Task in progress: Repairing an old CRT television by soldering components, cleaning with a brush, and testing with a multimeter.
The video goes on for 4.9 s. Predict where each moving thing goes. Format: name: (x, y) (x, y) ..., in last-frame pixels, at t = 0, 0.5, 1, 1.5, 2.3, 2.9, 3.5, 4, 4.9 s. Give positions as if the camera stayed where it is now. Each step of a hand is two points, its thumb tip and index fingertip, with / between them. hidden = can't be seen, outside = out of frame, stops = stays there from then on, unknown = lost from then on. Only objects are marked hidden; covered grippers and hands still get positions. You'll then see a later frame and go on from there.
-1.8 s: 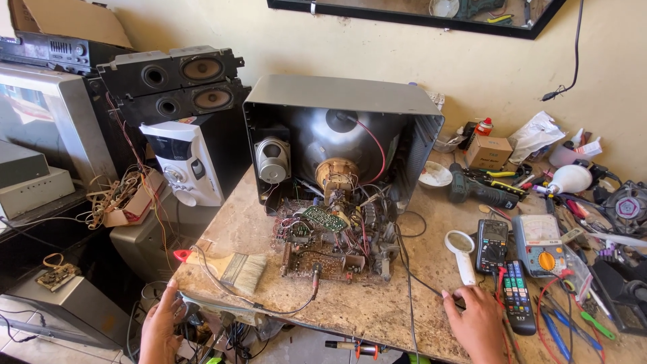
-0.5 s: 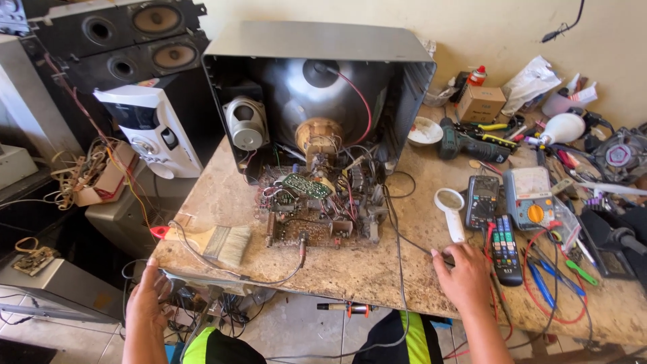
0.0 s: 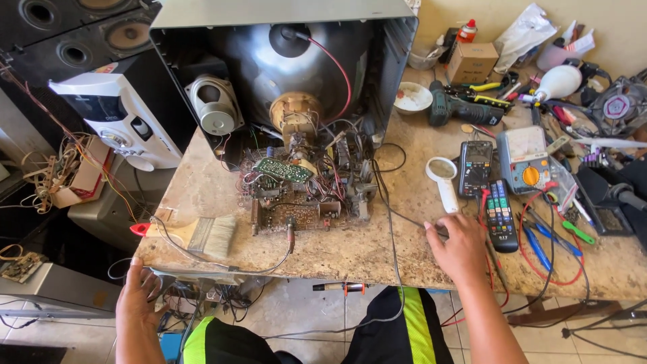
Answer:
gray power cord with plug: (402, 305) (402, 305) (402, 305) (402, 305) (402, 305) (402, 305) (372, 323) (390, 318) (393, 321)
left hand: (139, 258)/(150, 269) (137, 258)/(151, 270) (139, 258)/(153, 268) (140, 258)/(146, 274) (138, 259)/(148, 271) (139, 259)/(149, 272) (148, 289)/(148, 301) (200, 307)/(202, 309) (379, 282)/(374, 265)
right hand: (427, 226)/(437, 228) (426, 227)/(436, 226) (426, 227)/(437, 228) (427, 227)/(437, 227) (428, 229)/(437, 226) (427, 227)/(438, 228) (430, 226)/(440, 230) (446, 219)/(451, 217) (347, 146)/(339, 138)

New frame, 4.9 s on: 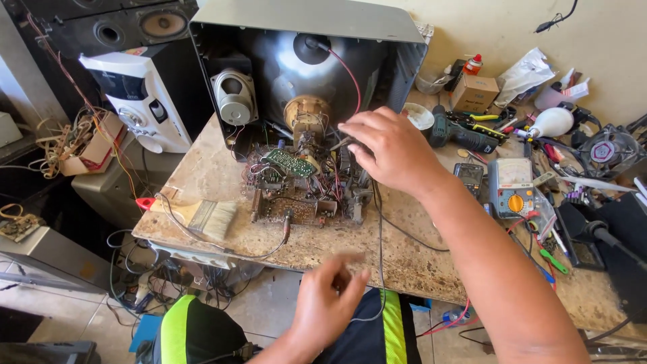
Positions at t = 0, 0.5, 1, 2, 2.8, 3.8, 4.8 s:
left hand: (364, 275)/(362, 260) (350, 164)/(344, 157) (348, 155)/(349, 152) (349, 157)/(350, 155) (350, 149)/(352, 151) stops
right hand: (351, 148)/(345, 141) (348, 146)/(346, 137) (350, 143)/(351, 140) (346, 138)/(351, 137) (352, 142)/(359, 142) (349, 140)/(352, 140) (350, 137)/(349, 129)

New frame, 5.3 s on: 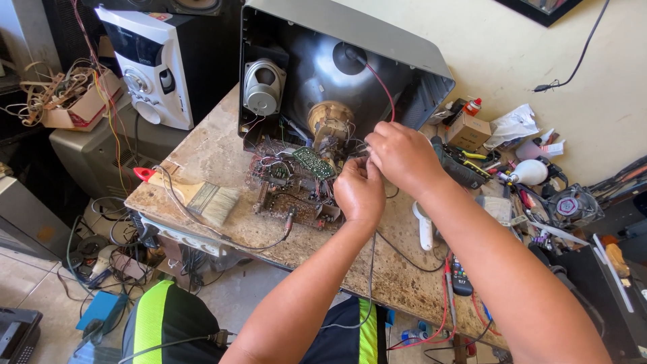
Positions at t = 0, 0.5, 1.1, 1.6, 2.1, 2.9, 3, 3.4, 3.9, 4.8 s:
thin black test lead wire: (397, 252) (398, 252) (397, 251) (400, 251) (401, 249) (399, 247) (399, 248) (403, 246) (401, 246) (391, 238)
left hand: (373, 164)/(373, 167) (373, 164)/(373, 168) (373, 163)/(372, 169) (376, 175)/(361, 166) (374, 156)/(369, 154) (370, 157)/(369, 156) (375, 160)/(365, 156) (375, 199)/(364, 183) (306, 243)/(302, 224) (178, 292)/(158, 273)
right hand: (371, 151)/(377, 150) (371, 148)/(376, 146) (375, 141)/(374, 136) (375, 135)/(372, 121) (369, 135)/(367, 127) (365, 131)/(366, 125) (367, 128)/(366, 123) (367, 131)/(364, 124) (367, 131)/(363, 128) (389, 255)/(399, 241)

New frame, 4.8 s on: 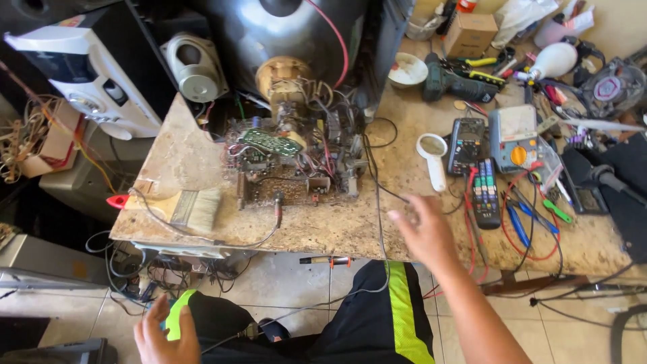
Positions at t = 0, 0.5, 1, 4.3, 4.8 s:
thin black test lead wire: (392, 193) (398, 193) (402, 154) hidden (423, 195)
gray power cord with plug: (376, 290) (404, 278) (400, 274) (358, 290) (358, 290)
left hand: (189, 307)/(163, 296) (250, 327)/(244, 315) (254, 336)/(246, 321) (328, 296)/(325, 280) unknown
right hand: (393, 213)/(403, 193) (413, 181)/(418, 174) (407, 164)/(413, 169) unknown

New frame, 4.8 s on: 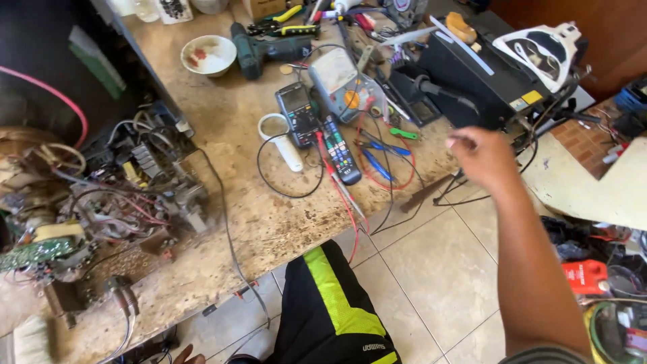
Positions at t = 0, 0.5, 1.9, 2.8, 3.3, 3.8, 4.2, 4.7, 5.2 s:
thin black test lead wire: (278, 192) (281, 197) (254, 215) (277, 231) (268, 218) (260, 225) (253, 235) (263, 224) (256, 232)
right hand: (450, 145)/(449, 136) (384, 176)/(395, 173) (281, 192)/(278, 189) (184, 230)/(188, 227) (149, 217)/(154, 222) (139, 229)/(143, 219) (127, 236)/(135, 226) (128, 243)/(126, 218) (126, 242)/(126, 223)

